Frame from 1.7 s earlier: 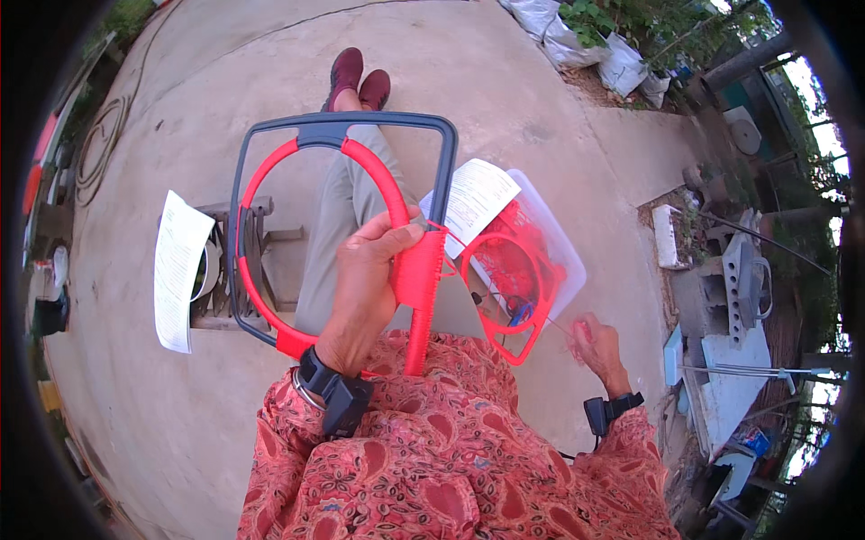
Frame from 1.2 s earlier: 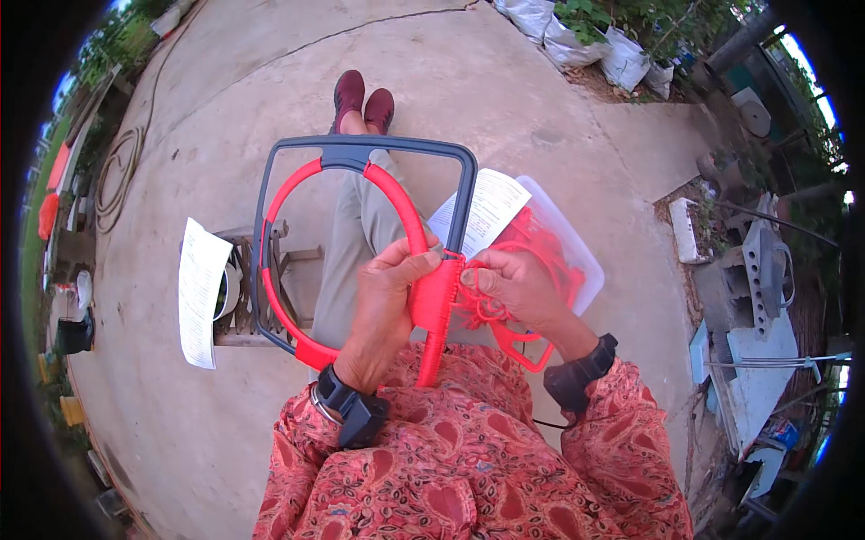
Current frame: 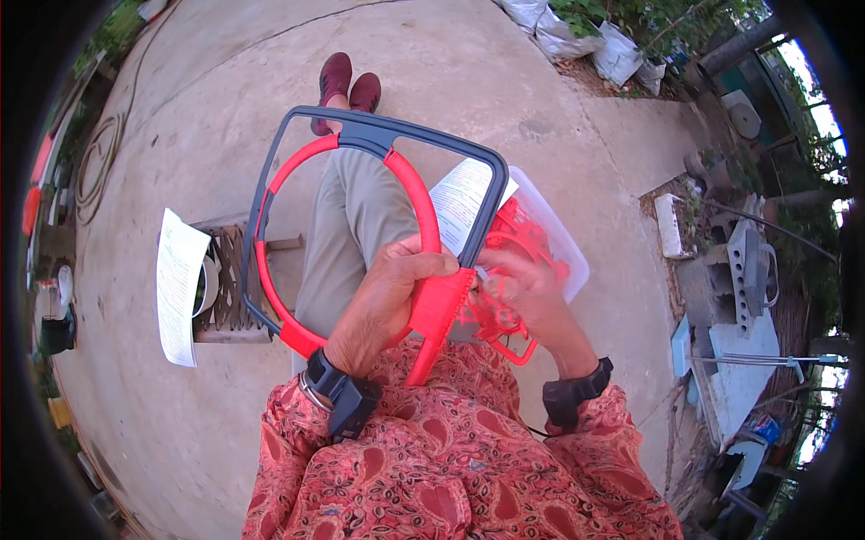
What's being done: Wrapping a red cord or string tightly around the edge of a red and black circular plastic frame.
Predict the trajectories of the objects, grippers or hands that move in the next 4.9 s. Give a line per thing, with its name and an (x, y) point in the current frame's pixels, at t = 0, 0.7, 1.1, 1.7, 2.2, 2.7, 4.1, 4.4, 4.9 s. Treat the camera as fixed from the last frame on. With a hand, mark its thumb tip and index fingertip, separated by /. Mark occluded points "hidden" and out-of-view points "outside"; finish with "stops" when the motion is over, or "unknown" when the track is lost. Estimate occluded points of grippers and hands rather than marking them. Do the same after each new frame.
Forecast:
red and black plastic frame: (368, 243) (363, 244) (336, 235) (284, 255) (284, 261) (278, 263) (284, 266) (286, 263) (284, 257)
bundle of red cord: (495, 304) (486, 297) (450, 212) (436, 259) (443, 250) (532, 217) (449, 134) (391, 175) (401, 178)
left hand: (450, 262)/(451, 259) (448, 260)/(453, 257) (430, 253)/(433, 246) (369, 244)/(371, 241) (373, 249)/(372, 247) (377, 252)/(377, 248) (384, 254)/(382, 249) (386, 250)/(386, 247) (401, 251)/(402, 230)
right hand: (491, 277)/(480, 271) (502, 266)/(489, 270) (448, 209)/(439, 195) (440, 265)/(436, 245) (457, 259)/(450, 247) (543, 205)/(529, 199) (486, 160)/(479, 132) (440, 177)/(435, 157) (399, 218)/(388, 191)

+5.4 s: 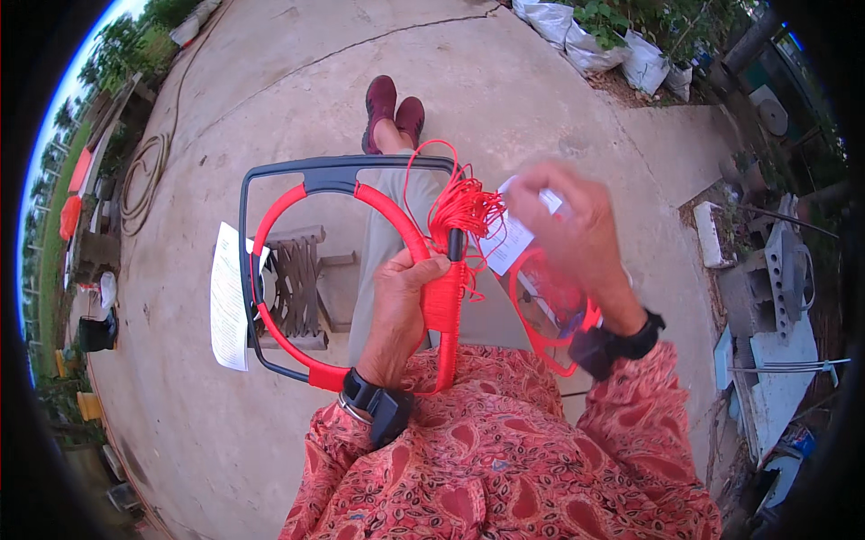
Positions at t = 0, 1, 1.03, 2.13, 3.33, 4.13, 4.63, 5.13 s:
red and black plastic frame: (351, 270) (371, 265) (372, 264) (364, 270) (350, 272) (348, 269) (346, 272) (343, 275)
bundle of red cord: (462, 209) (486, 220) (491, 219) (471, 243) (599, 221) (500, 255) (498, 262) (504, 261)
right hand: (507, 210)/(508, 201) (493, 229)/(468, 221) (501, 225)/(476, 217) (466, 205)/(459, 209) (637, 160)/(629, 162) (491, 229)/(485, 215) (507, 238)/(502, 230) (535, 208)/(537, 223)

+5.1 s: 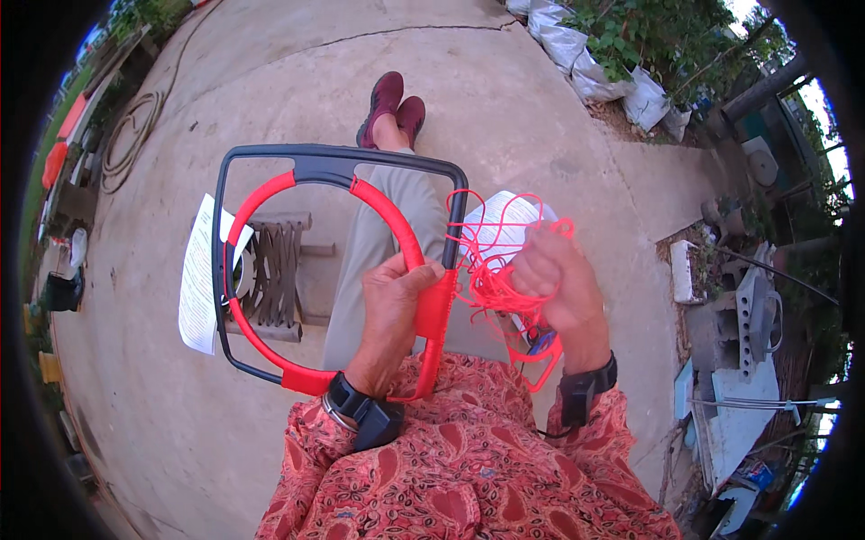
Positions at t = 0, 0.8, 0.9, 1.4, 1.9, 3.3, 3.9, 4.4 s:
bundle of red cord: (506, 277) (502, 284) (502, 289) (497, 288) (500, 283) (498, 264) (543, 269) (534, 283)
left hand: (436, 269)/(436, 265) (440, 271)/(442, 268) (441, 273)/(444, 272) (430, 271)/(414, 253) (457, 234)/(471, 211) (497, 193)/(488, 216) (476, 201)/(483, 201) (489, 194)/(490, 195)
right hand: (541, 230)/(541, 244) (533, 243)/(529, 249) (535, 241)/(533, 250) (526, 240)/(530, 254) (522, 244)/(518, 243) (518, 257)/(509, 242) (588, 260)/(578, 239) (560, 287)/(556, 261)

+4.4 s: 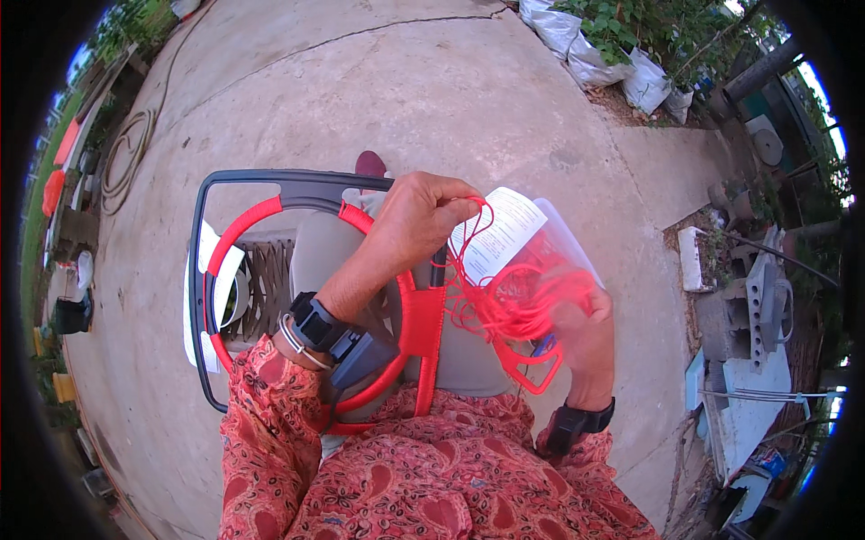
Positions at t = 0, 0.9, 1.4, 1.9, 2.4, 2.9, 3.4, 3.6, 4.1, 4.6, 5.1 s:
red and black plastic frame: (319, 297) (319, 297) (319, 297) (319, 297) (319, 297) (318, 297) (319, 296) (321, 293) (323, 293) (328, 295) (338, 296)
bundle of red cord: (524, 300) (498, 256) (462, 259) (475, 276) (553, 238) (644, 303) (529, 269) (482, 258) (526, 304) (557, 298) (567, 313)
left hand: (474, 206)/(476, 205) (484, 284)/(508, 229) (427, 250)/(456, 227) (446, 263)/(489, 250) (416, 272)/(438, 270) (396, 300)/(408, 277) (425, 301)/(426, 288) (431, 309)/(434, 289) (438, 300)/(446, 292) (434, 289)/(438, 293) (447, 298)/(442, 292)
right hand: (551, 304)/(548, 275) (500, 253)/(488, 225) (529, 309)/(512, 293) (507, 261)/(499, 217) (584, 232)/(569, 219) (668, 284)/(660, 299) (518, 265)/(503, 257) (468, 267)/(454, 279) (504, 312)/(520, 332) (532, 306)/(547, 331) (537, 324)/(553, 346)

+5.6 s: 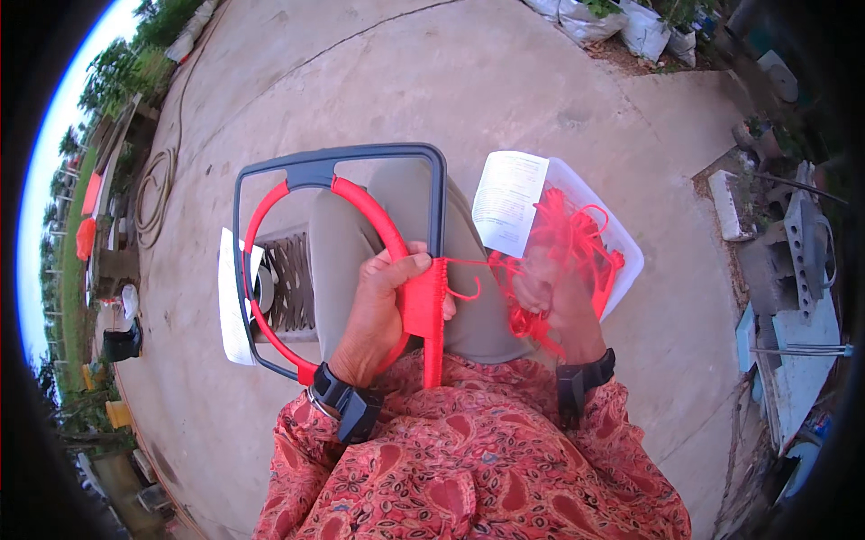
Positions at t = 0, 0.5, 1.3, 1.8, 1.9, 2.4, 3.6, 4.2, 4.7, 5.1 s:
red and black plastic frame: (341, 263) (340, 261) (309, 271) (299, 277) (303, 274) (291, 279) (314, 275) stops
bundle of red cord: (554, 256) (532, 256) (653, 240) (721, 293) (684, 280) (481, 271) (437, 244) (426, 232) (408, 242) (399, 242)
left hand: (427, 257)/(425, 253) (429, 256)/(428, 257) (398, 254)/(398, 253) (366, 253)/(367, 255) (368, 258)/(370, 259) (363, 278)/(366, 270) (401, 256)/(410, 242) (403, 254)/(411, 243) (408, 255)/(416, 240) (414, 253)/(425, 240)
right hand: (533, 262)/(551, 285) (521, 250)/(523, 265) (682, 217)/(673, 218) (708, 292)/(708, 291) (707, 270)/(702, 273) (485, 264)/(461, 238) (490, 244)/(475, 217) (457, 266)/(455, 254) (441, 217)/(445, 193) (403, 249)/(391, 221)

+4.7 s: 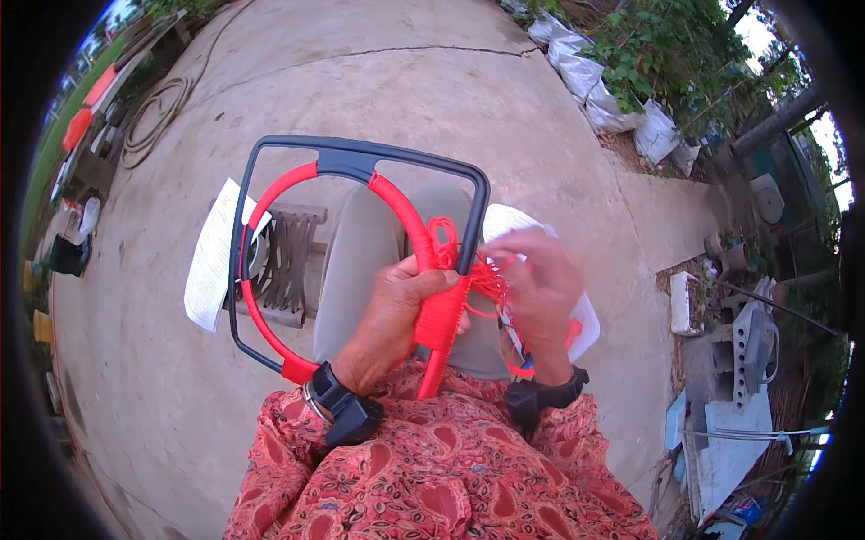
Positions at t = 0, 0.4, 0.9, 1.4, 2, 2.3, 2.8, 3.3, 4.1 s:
red and black plastic frame: (351, 262) (350, 262) (356, 265) (334, 277) (347, 270) (343, 272) (349, 268) stops
bundle of red cord: (466, 263) (450, 261) (478, 251) (573, 335) (526, 316) (550, 352) (536, 300) (508, 312) (529, 277)
left hand: (449, 275)/(454, 263) (451, 274)/(460, 266) (458, 279)/(451, 239) (424, 261)/(414, 226) (435, 270)/(431, 249) (439, 275)/(436, 256) (443, 273)/(440, 262) (446, 270)/(447, 272) (443, 275)/(444, 279)
right hand: (503, 251)/(513, 233) (448, 268)/(451, 240) (516, 223)/(523, 215) (584, 332)/(587, 326) (503, 305)/(494, 308) (556, 319)/(551, 326) (531, 297)/(535, 297) (481, 289)/(485, 312) (552, 197)/(534, 200)

